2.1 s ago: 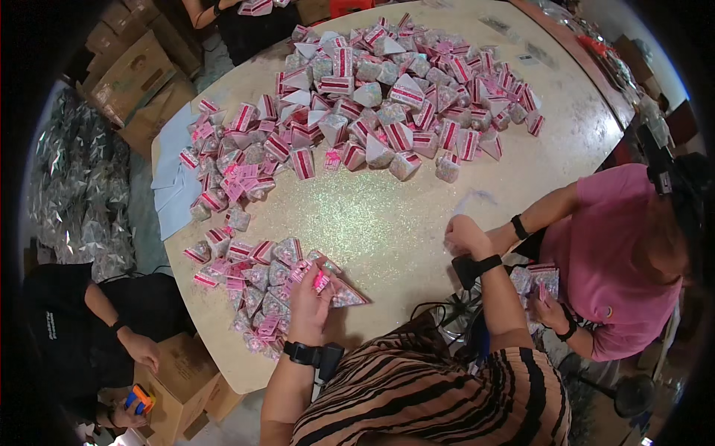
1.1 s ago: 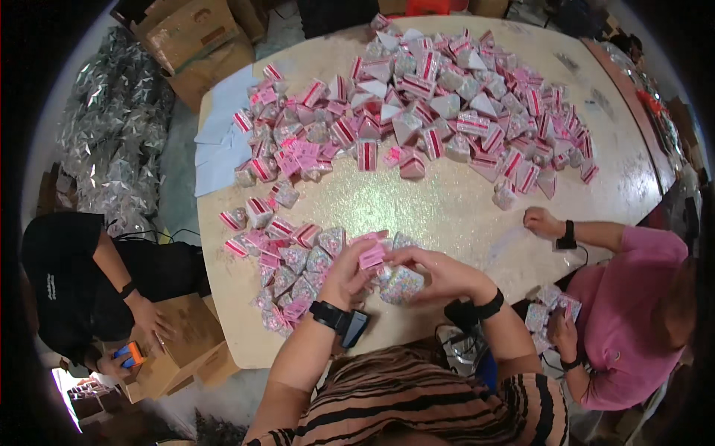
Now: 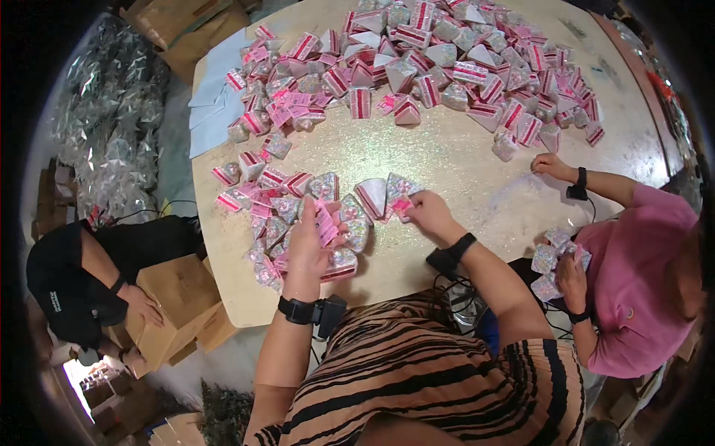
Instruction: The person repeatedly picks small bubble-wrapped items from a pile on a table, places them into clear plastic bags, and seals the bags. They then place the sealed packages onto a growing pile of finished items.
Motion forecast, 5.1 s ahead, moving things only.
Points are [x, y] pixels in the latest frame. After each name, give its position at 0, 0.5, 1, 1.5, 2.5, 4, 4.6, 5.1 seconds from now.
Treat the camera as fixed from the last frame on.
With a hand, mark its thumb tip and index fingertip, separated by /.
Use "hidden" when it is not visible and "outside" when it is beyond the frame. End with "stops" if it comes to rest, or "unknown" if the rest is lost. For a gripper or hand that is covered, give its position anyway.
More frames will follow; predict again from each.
bunch of glittery cake-slice ornaments with pink tags: [341, 236] [367, 252] [351, 285] [324, 286] [370, 253] [345, 247] [329, 256] [345, 288]
glittery cake-slice ornament: [400, 192] [385, 267] hidden hidden hidden hidden hidden hidden
glittery cake-slice ornament: [371, 197] [371, 197] [374, 191] [394, 243] [390, 231] hidden hidden hidden
glittery cake-slice ornament: [360, 103] [360, 103] [360, 103] [360, 103] [357, 123] [342, 227] hidden hidden
glittery cake-slice ornament: [407, 110] [407, 110] [407, 110] [407, 110] hidden [348, 158] [402, 234] [369, 267]
left hand: [303, 196]/[337, 204] [342, 226]/[362, 226] [304, 256]/[346, 268] [306, 250]/[342, 248] [365, 242]/[371, 227] [349, 243]/[351, 250] [313, 237]/[330, 232] [318, 254]/[336, 257]
right hand: [407, 206]/[416, 207] [365, 246]/[362, 235] [381, 212]/[393, 199] [395, 239]/[399, 219] [360, 114]/[364, 92] [351, 159]/[346, 144] [405, 226]/[408, 215] [386, 264]/[381, 254]

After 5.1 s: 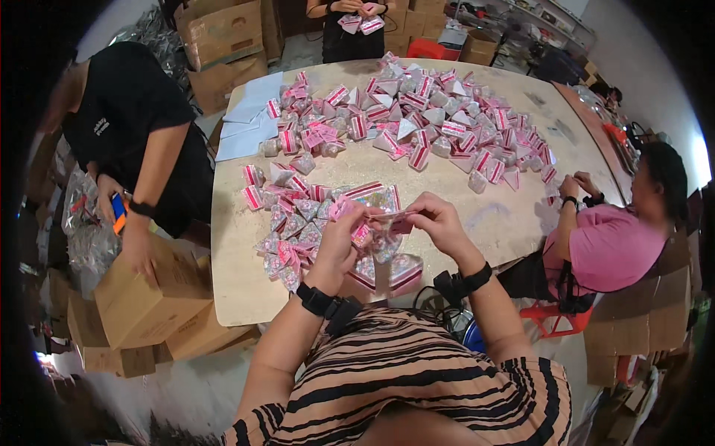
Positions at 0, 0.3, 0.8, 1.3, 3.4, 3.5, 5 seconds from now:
bunch of glittery cake-slice ornaments with pink tags: [374, 240] [369, 244] [374, 282] [367, 308] [421, 269] [421, 270] [424, 244]
glittery cake-slice ornament: [387, 240] [401, 233] hidden hidden hidden hidden hidden
left hand: [359, 206]/[372, 211] [385, 225]/[378, 217] [392, 270]/[384, 239] [368, 270]/[378, 259] [395, 200]/[429, 216] [394, 200]/[428, 216] [417, 238]/[421, 234]
right hand: [409, 217]/[405, 211] [440, 217]/[441, 213] [384, 253]/[381, 242] [367, 281]/[357, 253] [415, 260]/[414, 216] [414, 260]/[413, 217] [448, 226]/[451, 225]

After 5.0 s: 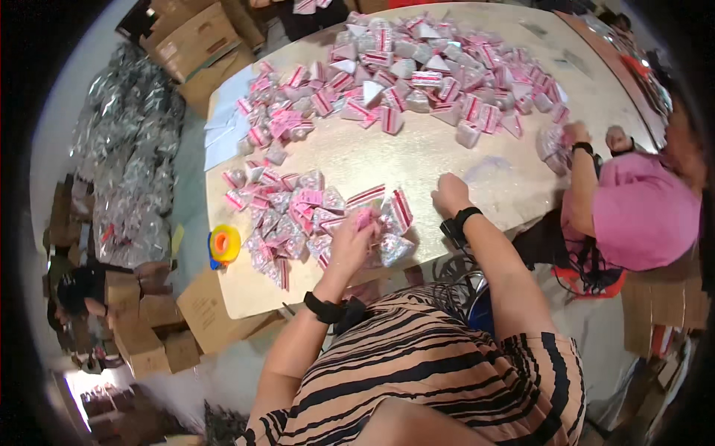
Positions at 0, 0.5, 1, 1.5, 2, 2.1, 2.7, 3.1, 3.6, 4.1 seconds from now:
bunch of glittery cake-slice ornaments with pink tags: [380, 229] [369, 234] [347, 223] [348, 214] [355, 215] [357, 216] [384, 223] [393, 223] [396, 230] [380, 240]
thin translucent string: hidden hidden [471, 185] [466, 172] [392, 172] [388, 171] [387, 183] [463, 177] [389, 193] [374, 208]
left hand: [370, 224]/[376, 217] [357, 213]/[361, 208] [314, 179]/[332, 183] [308, 174]/[328, 177] [337, 184]/[341, 179] [342, 186]/[346, 179] [379, 197]/[378, 188] [385, 197]/[384, 186] [391, 202]/[393, 196] [379, 211]/[383, 204]
right hand: [436, 191]/[441, 189] [446, 176]/[447, 178] [467, 178]/[468, 180] [466, 144]/[468, 144] [393, 160]/[395, 161] [389, 163]/[391, 165] [397, 178]/[395, 178] [462, 159]/[463, 160] [399, 196]/[391, 186] [387, 211]/[388, 177]

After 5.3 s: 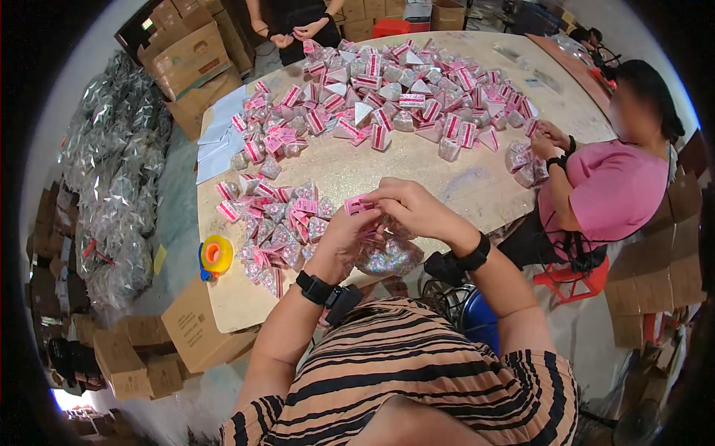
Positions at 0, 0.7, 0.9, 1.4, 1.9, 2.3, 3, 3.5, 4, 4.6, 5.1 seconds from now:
bunch of glittery cake-slice ornaments with pink tags: [385, 240] [387, 238] [387, 240] [388, 244] [387, 250] [390, 251] [389, 249] [390, 249] [394, 250] [392, 238] [379, 207]
thin translucent string: [369, 203] [374, 199] [377, 199] [392, 203] [387, 208] [388, 210] [391, 210] [392, 209] [391, 210] [394, 204] [384, 182]
left hand: [379, 208]/[382, 208] [378, 205]/[380, 207] [385, 208]/[386, 210] [388, 209]/[390, 213] [389, 216]/[393, 216] [389, 217]/[393, 217] [395, 218]/[397, 219] [396, 222]/[399, 221] [402, 220]/[408, 216] [403, 218]/[407, 203] [386, 192]/[389, 190]
right hand: [385, 202]/[370, 199] [396, 198]/[380, 196] [395, 197]/[379, 194] [405, 205]/[402, 197] [395, 211]/[397, 203] [396, 217]/[396, 208] [401, 213]/[403, 205] [400, 213]/[402, 206] [397, 219]/[399, 211] [398, 197]/[396, 200] [389, 181]/[390, 181]

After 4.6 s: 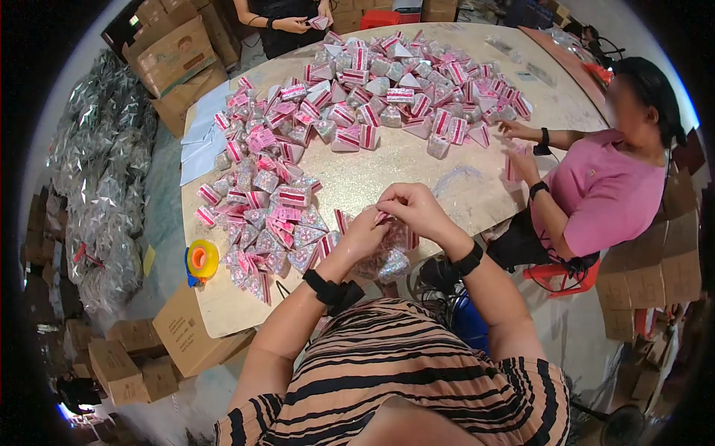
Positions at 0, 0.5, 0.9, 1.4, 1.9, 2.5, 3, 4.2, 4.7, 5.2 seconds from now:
bunch of glittery cake-slice ornaments with pink tags: [378, 245] [364, 211] [365, 222] [359, 220] [359, 218] [362, 219] [361, 217] [366, 220] [370, 213] [375, 215]
thin translucent string: [380, 210] [369, 185] [371, 198] [358, 197] [349, 193] [355, 186] [356, 181] [367, 188] [373, 179] [366, 182]
left hand: [389, 224]/[393, 207] [372, 195]/[375, 193] [353, 193]/[358, 193] [332, 196]/[335, 197] [314, 189]/[318, 187] [350, 186]/[353, 188] [352, 180]/[356, 181] [369, 188]/[359, 171] [348, 178]/[357, 178] [364, 185]/[368, 185]
right hand: [383, 204]/[381, 206] [375, 184]/[375, 184] [384, 197]/[386, 196] [376, 196]/[376, 196] [378, 183]/[379, 183] [362, 184]/[363, 183] [359, 183]/[363, 182] [368, 182]/[367, 187] [389, 177]/[395, 178] [371, 183]/[369, 180]

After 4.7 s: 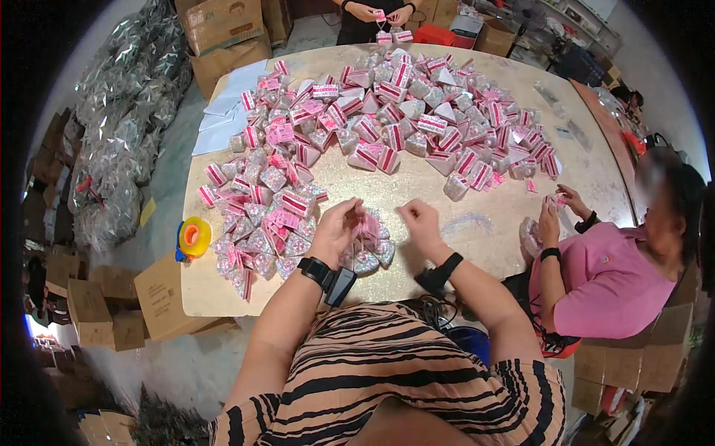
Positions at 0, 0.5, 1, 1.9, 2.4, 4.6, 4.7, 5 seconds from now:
thin translucent string: [380, 209] [372, 210] [373, 212] [371, 222] [369, 217] hidden hidden hidden
glittery cake-slice ornament: hidden hidden hidden hidden hidden [346, 256] [348, 256] [367, 248]
glittery cake-slice ornament: hidden hidden hidden [364, 157] [364, 157] [351, 164] [351, 164] [351, 230]
left hand: [355, 202]/[364, 203] [369, 212]/[373, 213] [372, 219]/[374, 222] [369, 221]/[374, 224] [365, 219]/[370, 220] [330, 234]/[336, 234] [329, 231]/[335, 232] [336, 212]/[347, 215]
right hand: [397, 210]/[403, 213] [377, 212]/[375, 208] [378, 211]/[372, 199] [377, 221]/[374, 217] [374, 217]/[374, 217] [353, 177]/[364, 159] [351, 179]/[361, 163] [365, 230]/[355, 209]

